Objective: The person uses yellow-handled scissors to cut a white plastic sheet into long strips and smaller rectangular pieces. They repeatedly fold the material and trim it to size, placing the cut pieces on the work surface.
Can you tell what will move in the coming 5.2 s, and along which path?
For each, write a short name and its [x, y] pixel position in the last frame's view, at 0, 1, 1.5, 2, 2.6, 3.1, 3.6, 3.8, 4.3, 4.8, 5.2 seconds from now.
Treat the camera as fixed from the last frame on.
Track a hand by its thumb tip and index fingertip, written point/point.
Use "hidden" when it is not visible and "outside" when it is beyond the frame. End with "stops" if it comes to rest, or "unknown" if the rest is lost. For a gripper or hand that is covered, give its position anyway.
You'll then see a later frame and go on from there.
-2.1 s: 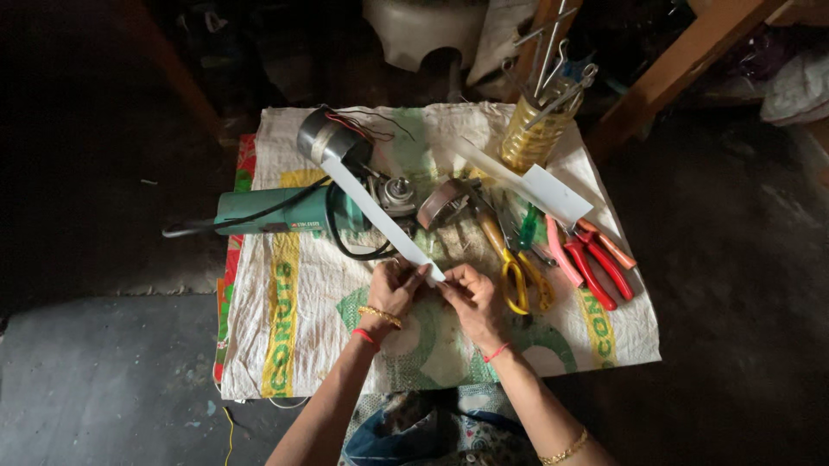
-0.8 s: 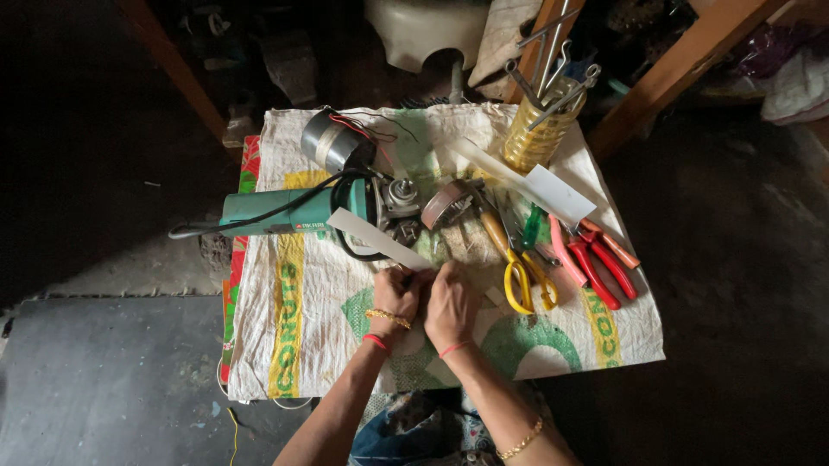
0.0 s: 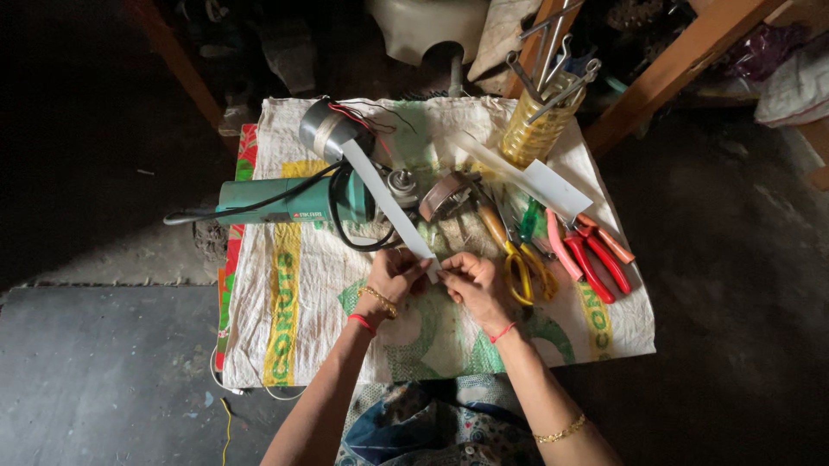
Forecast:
long white plastic strip: [389, 207] [404, 204] [401, 199] [400, 204] [402, 202] [406, 191] [404, 197] [439, 192] [482, 209] [483, 210] [473, 205]
yellow-handled scissors: [514, 247] [514, 247] [514, 247] [514, 247] [514, 247] [514, 247] [514, 247] [514, 247] [514, 253] [539, 243] [558, 319]
left hand: [428, 262]/[425, 272] [430, 278]/[430, 266] [430, 263]/[428, 267] [428, 260]/[427, 266] [430, 263]/[428, 268] [435, 259]/[433, 261] [430, 262]/[426, 267] [438, 267]/[436, 270] [452, 272]/[452, 271] [450, 271]/[448, 272] [446, 264]/[446, 263]
right hand: [443, 274]/[444, 271] [442, 269]/[445, 273] [442, 274]/[443, 276] [448, 266]/[443, 278] [442, 275]/[444, 280] [445, 272]/[448, 278] [438, 273]/[442, 280] [484, 283]/[493, 277] [521, 289]/[539, 261] [537, 273]/[535, 251] [604, 350]/[567, 323]

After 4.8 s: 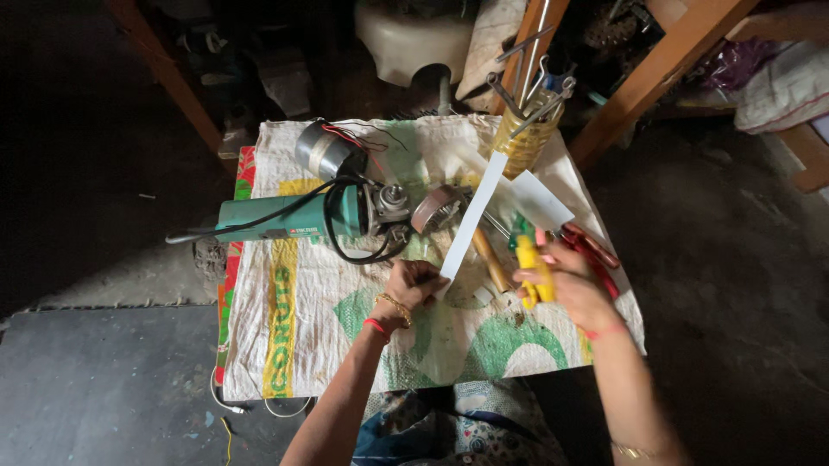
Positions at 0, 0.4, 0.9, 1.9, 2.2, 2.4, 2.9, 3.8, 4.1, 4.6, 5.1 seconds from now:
long white plastic strip: [471, 220] [461, 215] [467, 215] [463, 217] [458, 231] [462, 232] [457, 242] [447, 244] [446, 247] [444, 251] [451, 249]
yellow-handled scissors: [525, 249] [546, 320] [500, 310] [491, 309] [492, 310] [491, 311] [488, 309] [490, 305] [485, 308] stops
right hand: [524, 277]/[522, 257] [590, 347]/[556, 325] [536, 323]/[508, 313] [514, 330]/[496, 309] [515, 333]/[500, 309] [518, 331]/[499, 310] [515, 325]/[495, 312] [521, 318]/[495, 307] [503, 326]/[492, 314] [497, 328]/[490, 315] [492, 329]/[486, 312]

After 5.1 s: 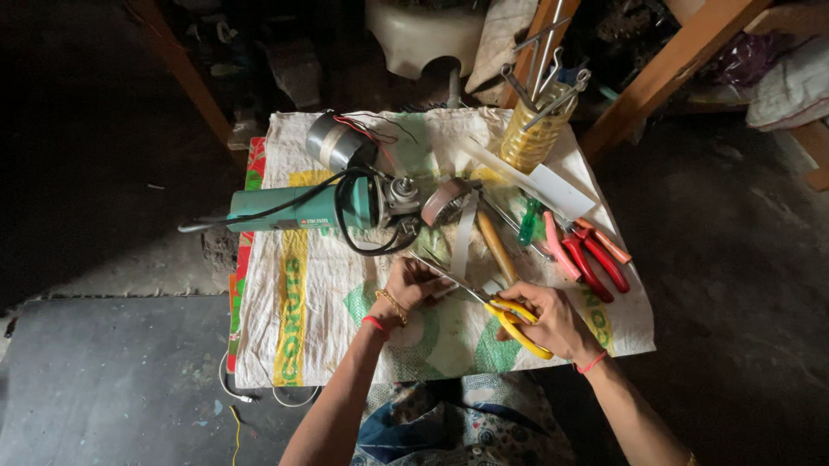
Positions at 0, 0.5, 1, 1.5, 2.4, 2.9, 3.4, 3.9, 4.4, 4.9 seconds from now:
long white plastic strip: [462, 239] [457, 239] [457, 239] [457, 239] [480, 228] [495, 237] [498, 245] stops
yellow-handled scissors: [491, 304] [488, 304] [477, 300] [475, 307] [477, 317] stops
small white plastic piece: hidden [442, 294] hidden hidden [447, 279] [447, 285] [445, 276] stops
left hand: [444, 283]/[443, 285] [450, 281]/[445, 283] [447, 284]/[447, 284] [388, 255]/[382, 254] [444, 276]/[439, 277] [446, 278]/[442, 282] [443, 281]/[441, 275] [446, 288]/[441, 279] [442, 286]/[437, 276] [442, 282]/[439, 276]
right hand: [500, 322]/[494, 305] [499, 319]/[494, 307] [489, 314]/[486, 305] [492, 333]/[489, 296] [461, 275]/[454, 275] [459, 275]/[456, 275] stops

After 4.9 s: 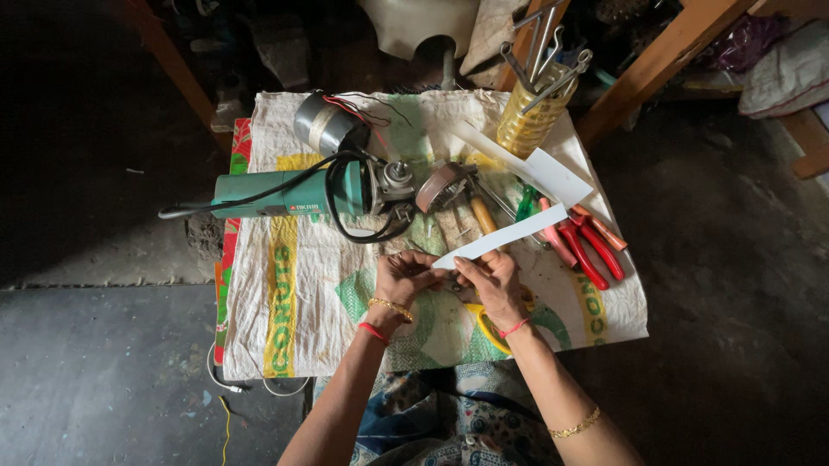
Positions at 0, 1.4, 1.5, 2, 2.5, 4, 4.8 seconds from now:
long white plastic strip: [500, 237] [504, 243] [504, 243] [502, 241] [485, 222] [452, 203] [453, 201]
yellow-handled scissors: [473, 306] [473, 306] [473, 306] [473, 306] [476, 301] [455, 278] [456, 277]
small white plastic piece: [444, 263] [445, 266] [445, 266] [441, 263] [434, 254] [409, 241] [411, 240]
left hand: [438, 271]/[435, 265] [437, 283]/[434, 267] [439, 285]/[434, 271] [440, 266]/[439, 269] [428, 257]/[428, 262] [402, 245]/[402, 250] [406, 243]/[402, 248]
right hand: [459, 261]/[454, 257] [459, 261]/[456, 259] [459, 261]/[456, 258] [455, 264]/[452, 260] [496, 327]/[487, 295] [481, 294]/[464, 291] [471, 294]/[471, 301]

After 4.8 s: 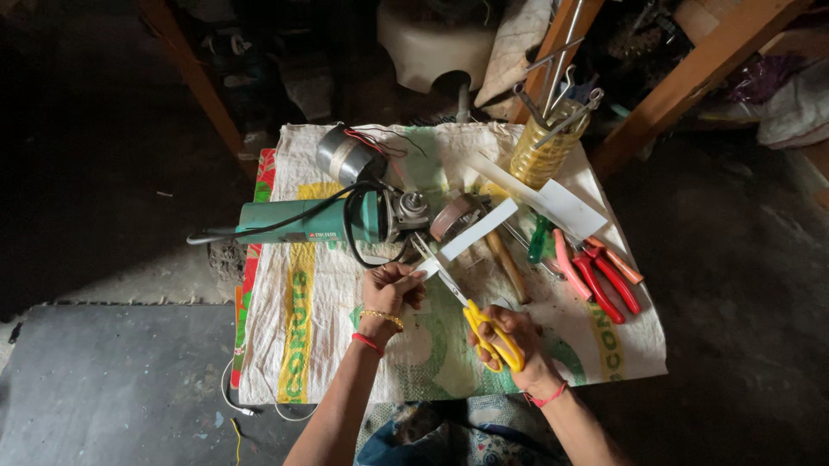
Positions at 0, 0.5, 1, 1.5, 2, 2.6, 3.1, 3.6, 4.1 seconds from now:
long white plastic strip: [468, 237] [489, 240] [475, 241] [475, 241] [474, 217] [453, 211] [454, 215] [436, 224] [437, 234]
yellow-handled scissors: [470, 308] [471, 306] [490, 304] [481, 302] stops
small white plastic piece: [426, 269] [435, 279] [414, 278] [440, 238] [428, 271] [429, 253] [430, 257] [431, 262] [421, 272]
small white plastic piece: hidden [439, 277] [418, 277] [442, 236] [439, 243] [436, 252] [437, 256] [438, 261] [437, 269]
left hand: [421, 272]/[417, 277] [429, 278]/[424, 281] [412, 279]/[409, 289] [429, 242]/[430, 244] [420, 275]/[419, 267] [426, 263]/[424, 249] [425, 264]/[427, 259] [427, 272]/[422, 252] [431, 273]/[429, 257]
right hand: [486, 325]/[485, 332] [479, 323]/[483, 320] [503, 319]/[497, 285] [477, 285]/[476, 260] [492, 238]/[492, 236] [467, 232]/[460, 228] [464, 237]/[472, 236] [451, 261]/[449, 259] [448, 267]/[456, 263]

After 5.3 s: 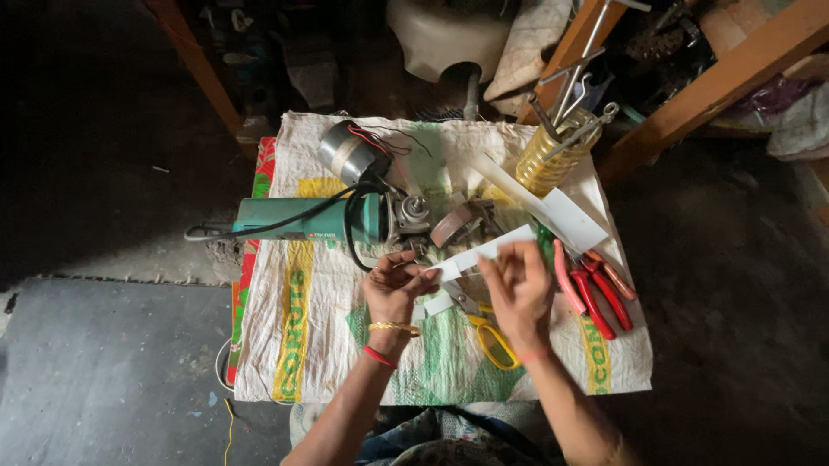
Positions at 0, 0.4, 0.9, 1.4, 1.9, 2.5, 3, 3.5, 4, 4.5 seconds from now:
long white plastic strip: [490, 250] [504, 264] [499, 262] [497, 258] [499, 258] [486, 258] [457, 253] [460, 257] [450, 248] [446, 242]
yellow-handled scissors: [475, 315] [475, 315] [475, 315] [475, 315] [475, 315] [475, 315] [477, 315] [476, 317] [492, 329] [500, 336]
small white plastic piece: [446, 271] [454, 273] [450, 275] [449, 276] [450, 274] [440, 277] [423, 274] [426, 275] [417, 272] [417, 267]
left hand: [428, 270]/[416, 256] [449, 281]/[437, 256] [446, 279]/[444, 280] [444, 280]/[446, 275] [443, 278]/[445, 274] [436, 278]/[438, 282] [418, 273]/[416, 278] [419, 274]/[417, 280] [414, 271]/[412, 275] [409, 271]/[408, 275]
right hand: [480, 251]/[496, 248] [468, 274]/[465, 272] [466, 277]/[463, 274] [463, 279]/[460, 273] [463, 278]/[461, 271] [451, 279]/[450, 275] [486, 329]/[490, 300] [497, 349]/[499, 312] [520, 348]/[508, 327] [542, 362]/[505, 335]

